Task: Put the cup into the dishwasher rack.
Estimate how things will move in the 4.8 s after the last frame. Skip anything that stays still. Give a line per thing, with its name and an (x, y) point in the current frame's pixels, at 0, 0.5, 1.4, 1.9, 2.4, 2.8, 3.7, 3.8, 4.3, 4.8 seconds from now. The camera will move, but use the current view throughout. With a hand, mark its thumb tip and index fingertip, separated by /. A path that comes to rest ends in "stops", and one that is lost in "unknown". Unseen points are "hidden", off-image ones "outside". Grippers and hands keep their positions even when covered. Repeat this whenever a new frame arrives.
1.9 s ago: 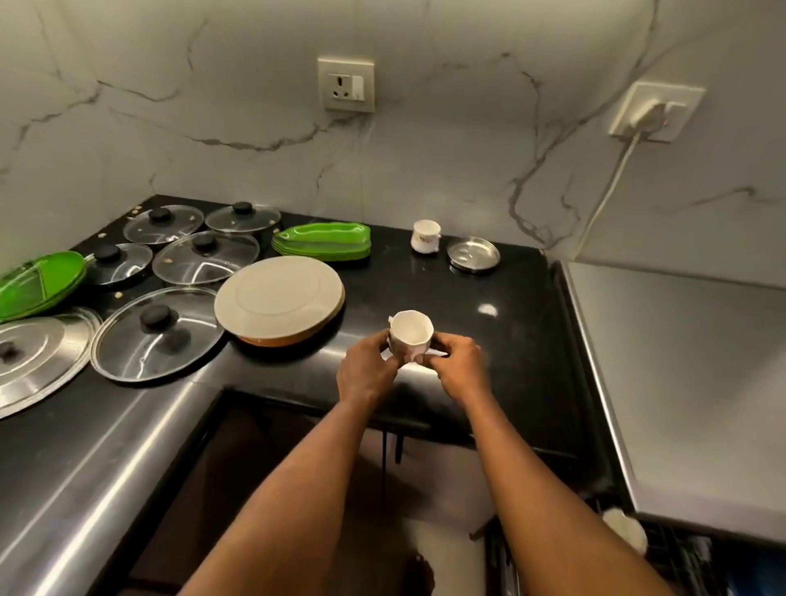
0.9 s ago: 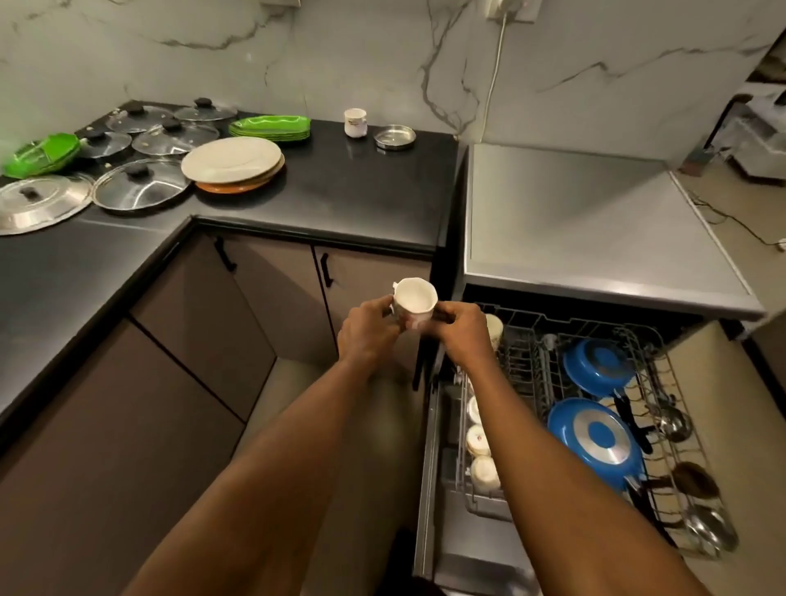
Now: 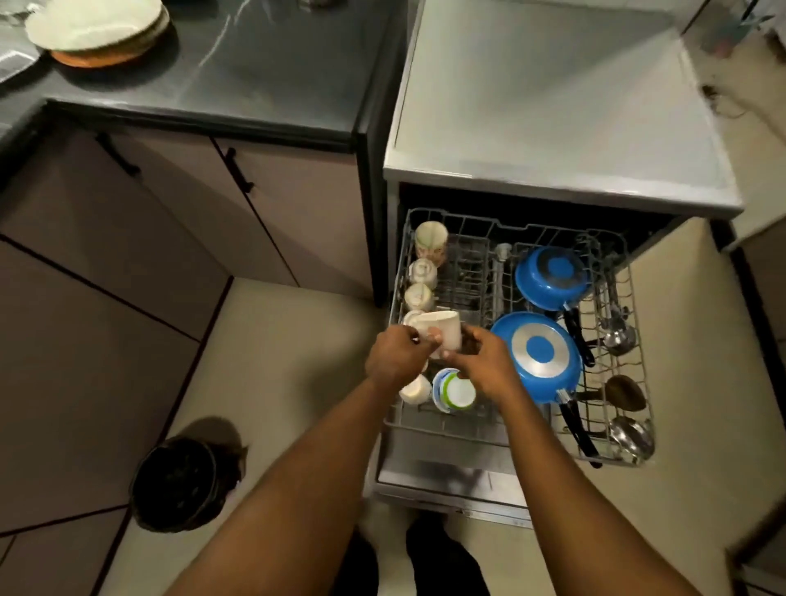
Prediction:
white faceted teacup: (437, 332) (452, 343) (467, 350) stops
left hand: (446, 334)/(428, 353) (451, 358)/(441, 353) (465, 346)/(452, 341) (451, 338)/(446, 343) (433, 369)/(427, 352) (367, 333)/(360, 300) (100, 159)/(91, 115) (110, 137)/(101, 90) (167, 43)/(162, 3) outside
right hand: (445, 358)/(449, 335) (461, 343)/(462, 347) (474, 342)/(478, 357) (481, 346)/(485, 359) (470, 370)/(485, 341) (396, 323)/(415, 279) (144, 138)/(169, 80) (151, 112)/(177, 57) (222, 31)/outside outside

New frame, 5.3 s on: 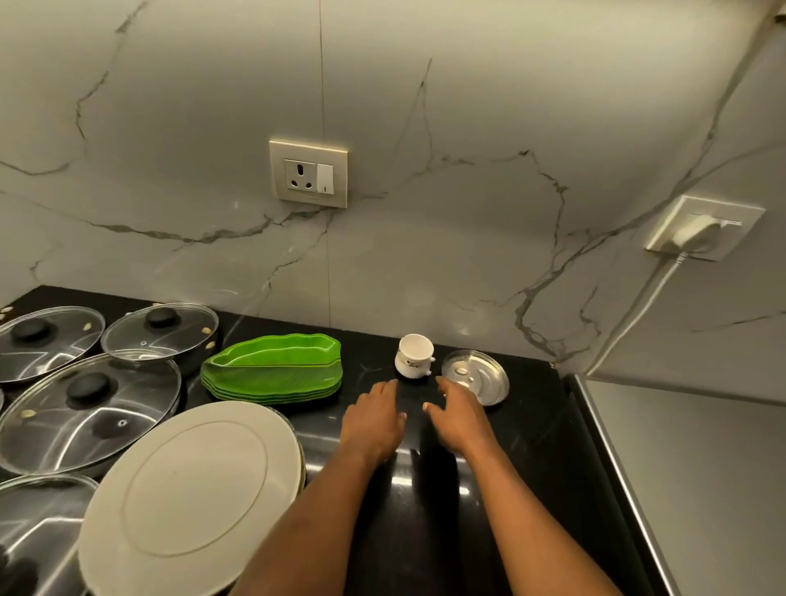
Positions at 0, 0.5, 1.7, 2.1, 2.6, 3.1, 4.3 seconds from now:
white round teacup: (414, 356) (412, 355) (485, 523) outside outside hidden outside
left hand: (406, 409)/(394, 375) (409, 377)/(400, 365) (481, 575)/(462, 521) outside outside unknown
right hand: (426, 402)/(440, 373) (430, 375)/(419, 359) (502, 571)/(507, 534) outside unknown

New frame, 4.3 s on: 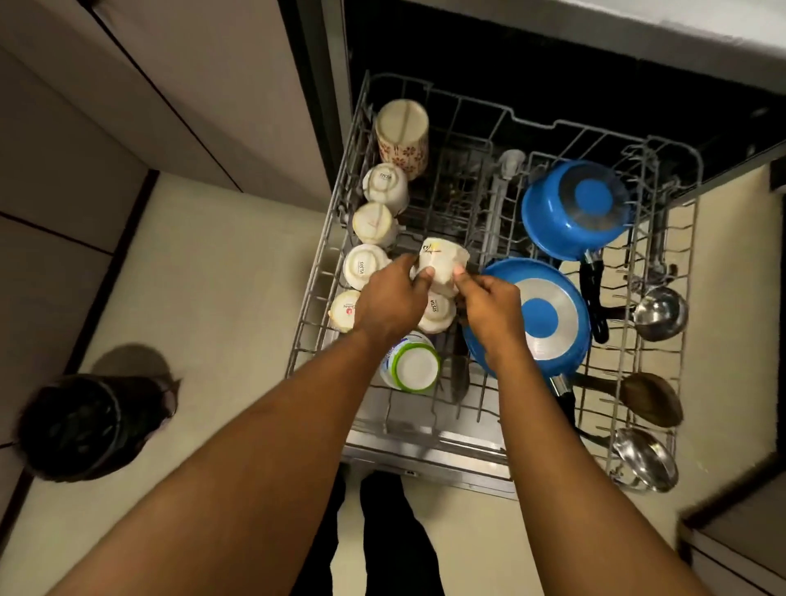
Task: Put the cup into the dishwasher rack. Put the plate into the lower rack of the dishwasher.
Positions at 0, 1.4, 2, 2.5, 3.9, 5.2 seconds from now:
left hand: (432, 270)/(419, 263) (433, 254)/(421, 246) (423, 314)/(415, 303) (334, 356)/(327, 316) outside outside
right hand: (454, 268)/(450, 289) (467, 255)/(475, 264) (462, 330)/(468, 303) (406, 343)/(417, 288) outside outside

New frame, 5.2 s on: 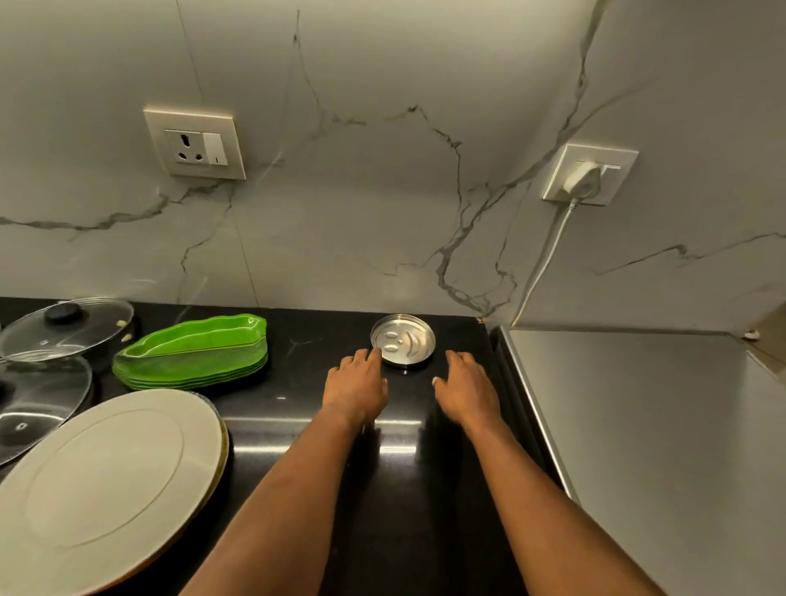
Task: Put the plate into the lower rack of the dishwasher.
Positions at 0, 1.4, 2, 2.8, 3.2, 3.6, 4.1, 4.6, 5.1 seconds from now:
small steel smiley plate: (403, 339) (424, 389) (471, 587) outside outside outside outside outside outside
left hand: (385, 375)/(378, 346) (376, 391)/(386, 396) outside outside outside outside outside outside outside
right hand: (435, 374)/(450, 346) (471, 397)/(464, 401) (530, 578)/(521, 592) outside outside outside outside outside outside

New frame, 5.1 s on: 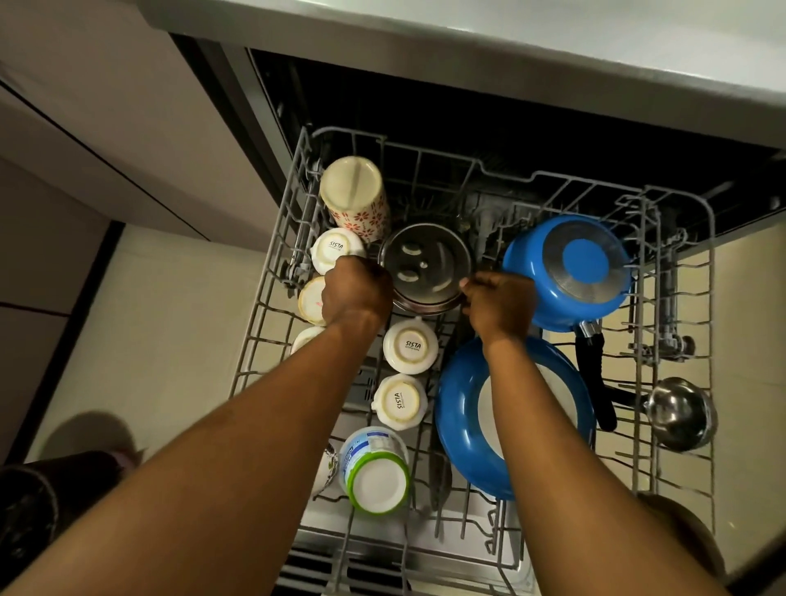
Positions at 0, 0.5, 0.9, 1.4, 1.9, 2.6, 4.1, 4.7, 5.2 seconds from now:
upper dishwasher rack: (479, 350) (479, 350) (479, 350) (479, 350) (479, 350) (479, 350) (471, 372) (472, 303) (488, 246)
left hand: (380, 268)/(379, 275) (382, 270)/(377, 266) (371, 265)/(367, 259) (376, 288)/(374, 297) (391, 422)/(383, 410) outside/(381, 559) (432, 433)/(407, 429) (437, 360)/(430, 326) (441, 284)/(439, 239)
right hand: (460, 279)/(460, 282) (470, 268)/(461, 287) (469, 271)/(462, 282) (464, 298)/(460, 300) (448, 410)/(473, 376) outside/(516, 582) (485, 446)/(529, 451) (480, 374)/(536, 352) (490, 311)/(542, 268)

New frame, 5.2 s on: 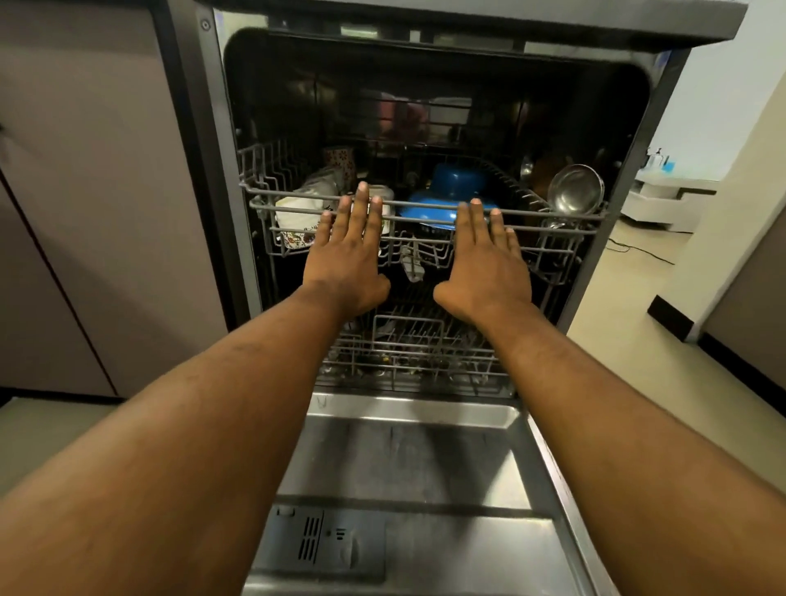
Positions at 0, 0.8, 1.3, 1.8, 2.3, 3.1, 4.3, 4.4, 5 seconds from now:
upper dishwasher rack: (420, 211) (420, 192) (422, 220) stops
lower dishwasher rack: (411, 350) (411, 350) (411, 350) (411, 350) (408, 334) (404, 349) (408, 424) (408, 440) (412, 504)
left hand: (386, 269)/(372, 192) (386, 225)/(371, 167) (373, 257)/(367, 194) (355, 369)/(350, 322) (369, 371)/(359, 327) (356, 430)/(346, 375) outside/(311, 581) outside outside
right hand: (442, 276)/(469, 195) (431, 246)/(455, 176) (447, 252)/(460, 182) (459, 363)/(468, 311) (450, 380)/(461, 335) (462, 436)/(471, 392) outside/(521, 589) outside outside

